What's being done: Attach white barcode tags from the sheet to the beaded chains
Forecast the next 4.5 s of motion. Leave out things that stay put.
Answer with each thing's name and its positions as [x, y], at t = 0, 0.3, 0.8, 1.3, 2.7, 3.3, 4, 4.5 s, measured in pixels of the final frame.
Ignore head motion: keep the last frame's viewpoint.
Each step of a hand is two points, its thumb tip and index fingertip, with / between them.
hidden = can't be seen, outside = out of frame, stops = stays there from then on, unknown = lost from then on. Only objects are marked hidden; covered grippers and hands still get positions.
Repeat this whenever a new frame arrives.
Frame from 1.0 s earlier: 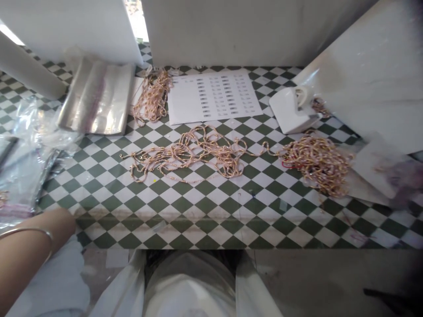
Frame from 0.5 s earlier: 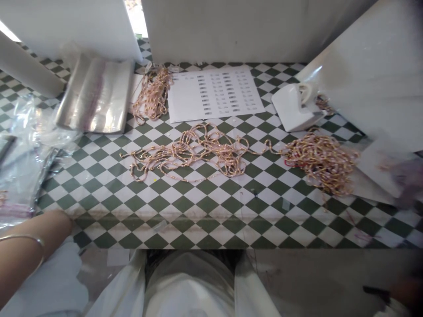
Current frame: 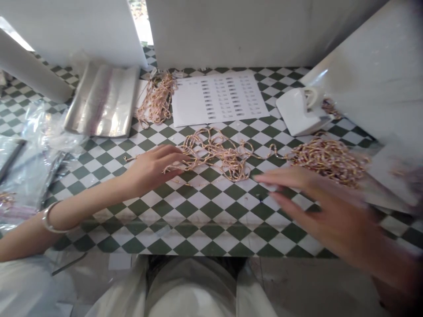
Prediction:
pink and gold beaded chain: hidden hidden [222, 184] [231, 186] [252, 141] [255, 144] [241, 152] [233, 166]
left hand: [179, 168]/[186, 158] [190, 168]/[188, 167] [219, 177]/[219, 182] [223, 193]/[223, 200] unknown

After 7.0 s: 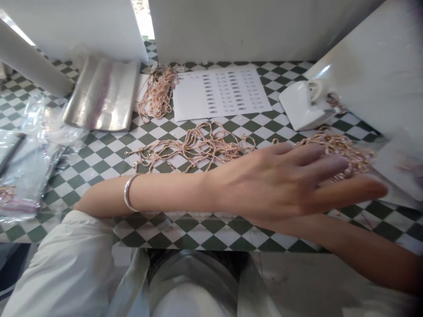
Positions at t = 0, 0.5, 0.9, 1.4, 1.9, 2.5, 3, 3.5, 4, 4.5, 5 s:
pink and gold beaded chain: hidden [215, 202] [255, 162] [248, 141] [247, 143] [244, 144] [246, 145] [245, 145] [246, 135] [227, 121] [210, 155]

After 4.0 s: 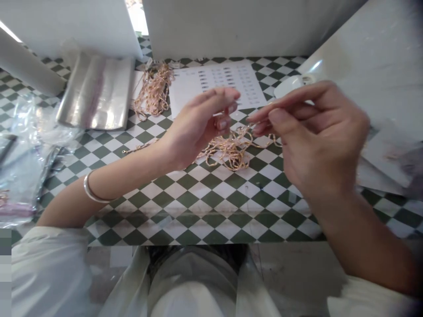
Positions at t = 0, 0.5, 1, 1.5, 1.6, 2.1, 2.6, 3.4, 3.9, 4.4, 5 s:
pink and gold beaded chain: [245, 129] [225, 115] [209, 150] [208, 159] [205, 162] [204, 152] [200, 146] hidden hidden hidden hidden
white sheet of barcode tags: [217, 85] [217, 85] [217, 85] [217, 85] [217, 85] [217, 85] [216, 85] [251, 154] [239, 167] [243, 167] [249, 172]
white barcode tag: hidden hidden hidden hidden hidden hidden hidden [219, 148] hidden hidden [231, 138]
left hand: [235, 96]/[240, 100] [218, 107]/[217, 121] [195, 139]/[198, 137] [208, 168]/[211, 154] [213, 168]/[209, 156] [202, 149]/[211, 153] [197, 143]/[208, 141] [210, 166]/[210, 165] [212, 174]/[199, 174] [212, 174]/[197, 173] [216, 180]/[189, 174]
right hand: [261, 111]/[268, 108] [235, 130]/[243, 110] [228, 153]/[223, 156] [220, 157]/[212, 166] [215, 161]/[208, 167] [209, 114]/[201, 106] [209, 108]/[205, 111] [225, 170]/[220, 148] [205, 166]/[203, 164] [207, 164]/[202, 162] [239, 127]/[231, 136]

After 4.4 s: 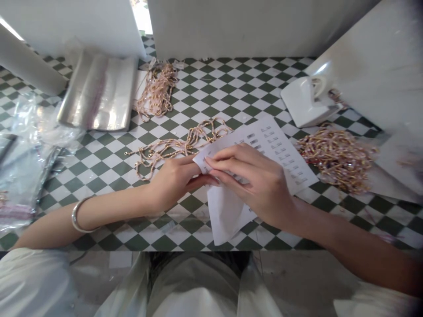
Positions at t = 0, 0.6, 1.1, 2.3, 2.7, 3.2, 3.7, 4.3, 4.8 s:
pink and gold beaded chain: hidden hidden hidden hidden hidden [231, 138] [239, 136] [241, 152] [243, 159]
white barcode tag: hidden [239, 143] [247, 128] [255, 153] [263, 144] [310, 150] [251, 159] [245, 163] [243, 164]
left hand: [219, 180]/[202, 178] [223, 186]/[194, 179] [207, 139]/[189, 161] [233, 160]/[233, 168] [241, 164]/[258, 146] [230, 157]/[280, 103] [240, 166]/[278, 115] [246, 175]/[282, 119] [249, 182]/[291, 130]
right hand: [214, 169]/[208, 167] [249, 131]/[239, 140] [257, 121]/[250, 131] unknown

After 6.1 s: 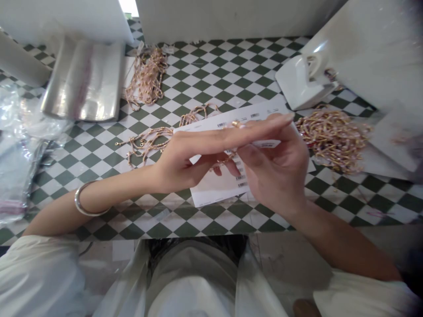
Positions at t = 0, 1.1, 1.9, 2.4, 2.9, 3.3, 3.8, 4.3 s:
pink and gold beaded chain: [233, 148] [236, 146] [234, 145] [231, 144] [232, 143] [232, 132] [224, 120] [221, 118]
white barcode tag: [250, 146] [244, 152] [248, 156] [241, 156] [243, 152] [252, 145] [242, 143] [232, 155]
left hand: [223, 154]/[304, 121] [220, 157]/[297, 117] [223, 155]/[292, 115] [221, 154]/[282, 108] [215, 153]/[284, 111] [223, 151]/[277, 105] [229, 146]/[238, 142] [222, 134]/[214, 151]
right hand: [239, 146]/[255, 154] [255, 140]/[250, 154] [256, 153]/[249, 161] [248, 155]/[243, 165] [257, 144]/[242, 148] [245, 150]/[246, 148] [242, 150]/[241, 143] [248, 136]/[256, 103]

